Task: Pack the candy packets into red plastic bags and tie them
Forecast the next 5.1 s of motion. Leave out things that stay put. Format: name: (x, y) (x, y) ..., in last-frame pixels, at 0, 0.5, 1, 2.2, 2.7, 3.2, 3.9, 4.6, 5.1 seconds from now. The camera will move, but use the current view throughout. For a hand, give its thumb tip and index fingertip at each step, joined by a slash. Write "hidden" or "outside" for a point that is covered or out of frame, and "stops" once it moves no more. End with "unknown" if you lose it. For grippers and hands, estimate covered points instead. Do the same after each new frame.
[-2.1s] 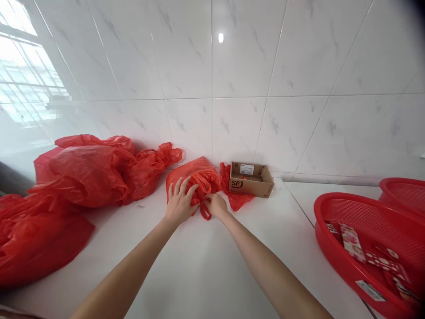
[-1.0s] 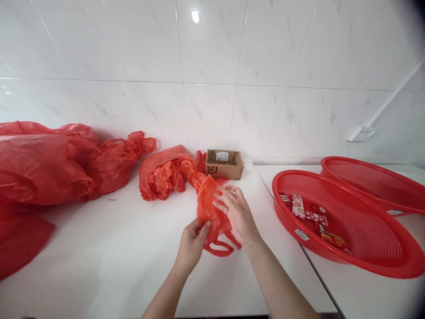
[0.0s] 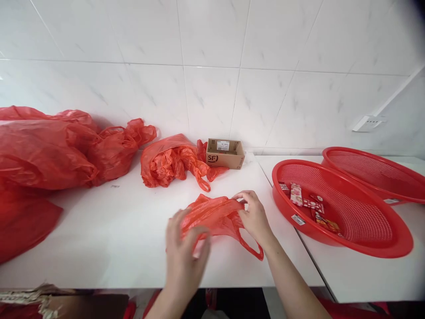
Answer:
red plastic bag: (214, 218) (215, 216) (222, 241) (239, 236) (248, 235) (255, 246) (244, 242) (240, 235) (238, 238)
pink and dark red candy packets: (295, 193) (295, 193) (295, 193) (295, 193) (296, 190) (310, 187) (242, 233) (238, 229) (237, 231)
left hand: (202, 233)/(204, 231) (172, 218)/(181, 207) (188, 238)/(199, 215) (206, 230)/(203, 209) (219, 253)/(217, 240) (219, 241)/(217, 229) (208, 243)/(212, 224) (205, 239)/(206, 219) (198, 235)/(206, 227)
right hand: (239, 207)/(233, 201) (254, 211)/(248, 207) (257, 250)/(234, 231) (272, 252)/(251, 223) (282, 187)/(285, 182) (294, 183)/(291, 179) (250, 242)/(238, 235) (247, 226)/(232, 216) (255, 255)/(235, 220)

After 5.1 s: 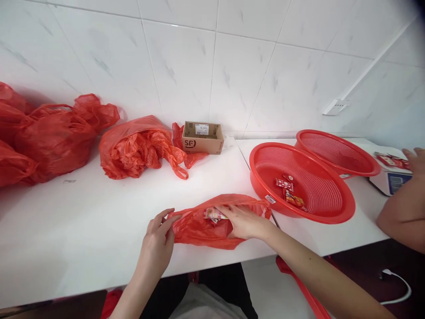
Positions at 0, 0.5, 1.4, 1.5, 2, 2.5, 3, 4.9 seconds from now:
red candy packets with white dots: (284, 183) (284, 183) (297, 156) (323, 149) (217, 224) stops
orange and red candy packets: (294, 199) (294, 199) (294, 199) (294, 199) (294, 199) (294, 199) (292, 201) (204, 222)
left hand: (171, 226)/(181, 216) (184, 230)/(183, 205) (185, 224)/(177, 201) (185, 225)/(176, 200) (186, 220)/(176, 198) (186, 222)/(182, 200) (183, 229)/(179, 208) unknown
right hand: (231, 236)/(212, 206) (279, 171)/(273, 155) (302, 146)/(296, 147) (315, 142)/(304, 142) (218, 207)/(217, 201) (293, 176)/(287, 166) (285, 204)/(284, 199) (261, 201)/(264, 182)

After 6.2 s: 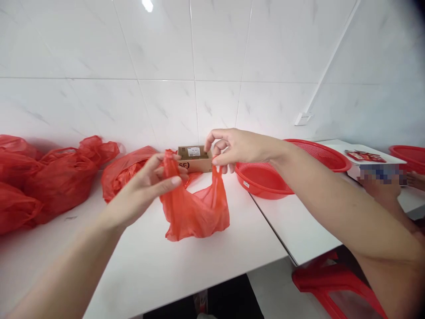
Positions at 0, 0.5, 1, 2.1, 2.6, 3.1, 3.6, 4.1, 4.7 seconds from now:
red plastic bag: (196, 211) (191, 225) (189, 219) (199, 214) (203, 219) (203, 215) (202, 218) (200, 219) (206, 221)
left hand: (180, 177)/(182, 160) (187, 177)/(190, 193) (187, 201)/(189, 200) (174, 199)/(181, 200) (186, 202)/(188, 203) (189, 201)/(189, 203) (182, 205)/(182, 212) (161, 215)/(162, 221) (207, 210)/(207, 206)
right hand: (215, 168)/(207, 155) (195, 182)/(190, 177) (193, 180)/(183, 178) (223, 183)/(222, 183) (207, 197)/(209, 201) (209, 197)/(210, 201) (213, 193)/(215, 197) (216, 190)/(220, 193) (217, 204)/(217, 199)

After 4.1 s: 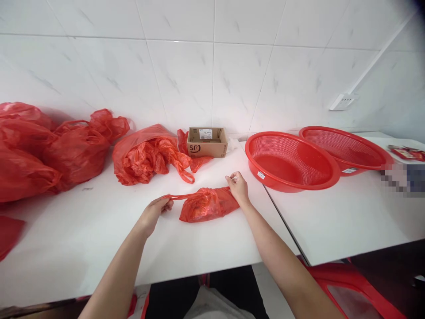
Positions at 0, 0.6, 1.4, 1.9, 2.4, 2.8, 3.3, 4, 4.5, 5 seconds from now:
red plastic bag: (208, 205) (214, 208) (207, 210) (210, 209) (215, 211) (217, 213) (216, 208) (216, 214) (196, 218) (200, 217)
left hand: (168, 197)/(170, 203) (215, 197)/(216, 192) (209, 191)/(205, 193) (207, 194)/(209, 191) (213, 197)/(213, 192) (217, 198)/(217, 205) (193, 208)/(191, 216) (210, 202)/(205, 189) (192, 205)/(195, 206) (190, 204)/(193, 204)
right hand: (227, 177)/(231, 180) (227, 192)/(228, 187) (219, 193)/(216, 189) (212, 193)/(208, 193) (218, 184)/(212, 187) (216, 186)/(213, 192) (226, 177)/(223, 187) (218, 183)/(218, 191) (204, 216)/(200, 196) (206, 210)/(206, 207)

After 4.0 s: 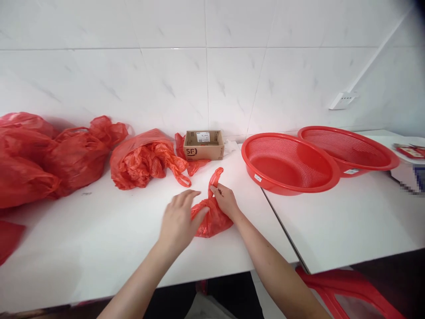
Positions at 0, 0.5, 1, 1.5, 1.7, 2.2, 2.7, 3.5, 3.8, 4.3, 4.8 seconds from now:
red plastic bag: (211, 218) (192, 222) (198, 222) (198, 221) (168, 220) (77, 213) (87, 200) stops
red plastic bag: hidden hidden hidden (177, 167) (177, 167) (177, 167) (177, 167) (167, 201) (189, 202) (190, 222) (194, 216)
left hand: (203, 207)/(199, 193) (185, 209)/(188, 211) (185, 208)/(188, 208) (185, 208)/(190, 207) (168, 203)/(169, 207) (65, 195)/(69, 201) (133, 182)/(136, 179) (156, 181)/(155, 170) (151, 202)/(152, 188) (162, 222)/(159, 221) (160, 223)/(160, 217)
right hand: (213, 186)/(214, 195) (197, 221)/(195, 200) (201, 215)/(201, 211) (200, 213)/(201, 213) (200, 212)/(199, 208) (201, 206)/(200, 207) (186, 195)/(183, 191) (196, 192)/(190, 189) (207, 203)/(209, 201) (231, 200)/(231, 197) (228, 214)/(214, 196)

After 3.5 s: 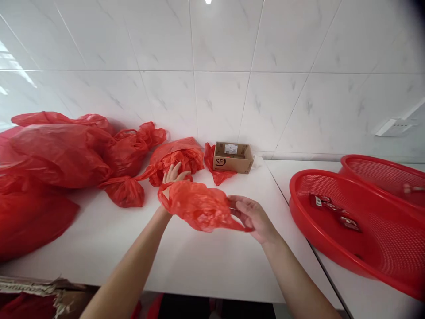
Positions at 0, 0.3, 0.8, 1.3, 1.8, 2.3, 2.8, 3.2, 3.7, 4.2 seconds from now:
red plastic bag: (201, 206) (219, 212) (215, 232) (220, 227) (221, 222) (235, 241) (230, 233) (234, 252) (243, 309) (239, 258)
dark red candy packet: (350, 223) (350, 223) (350, 223) (350, 223) (350, 223) (350, 223) (350, 223) (350, 223) (350, 223) (362, 230)
left hand: (193, 185)/(191, 175) (192, 206)/(189, 192) (193, 227)/(190, 225) (190, 227)/(191, 221) (201, 221)/(202, 201) (227, 241)/(227, 236) (203, 225)/(202, 207) (209, 241)/(207, 221) (209, 268)/(212, 260) (219, 237)/(210, 216)
right hand: (236, 204)/(228, 200) (243, 217)/(243, 215) (265, 218)/(264, 215) (257, 232)/(242, 210) (259, 231)/(245, 200) (264, 229)/(253, 218) (256, 273)/(241, 239) (341, 237)/(325, 218) (346, 236)/(353, 234) (330, 232)/(333, 230)

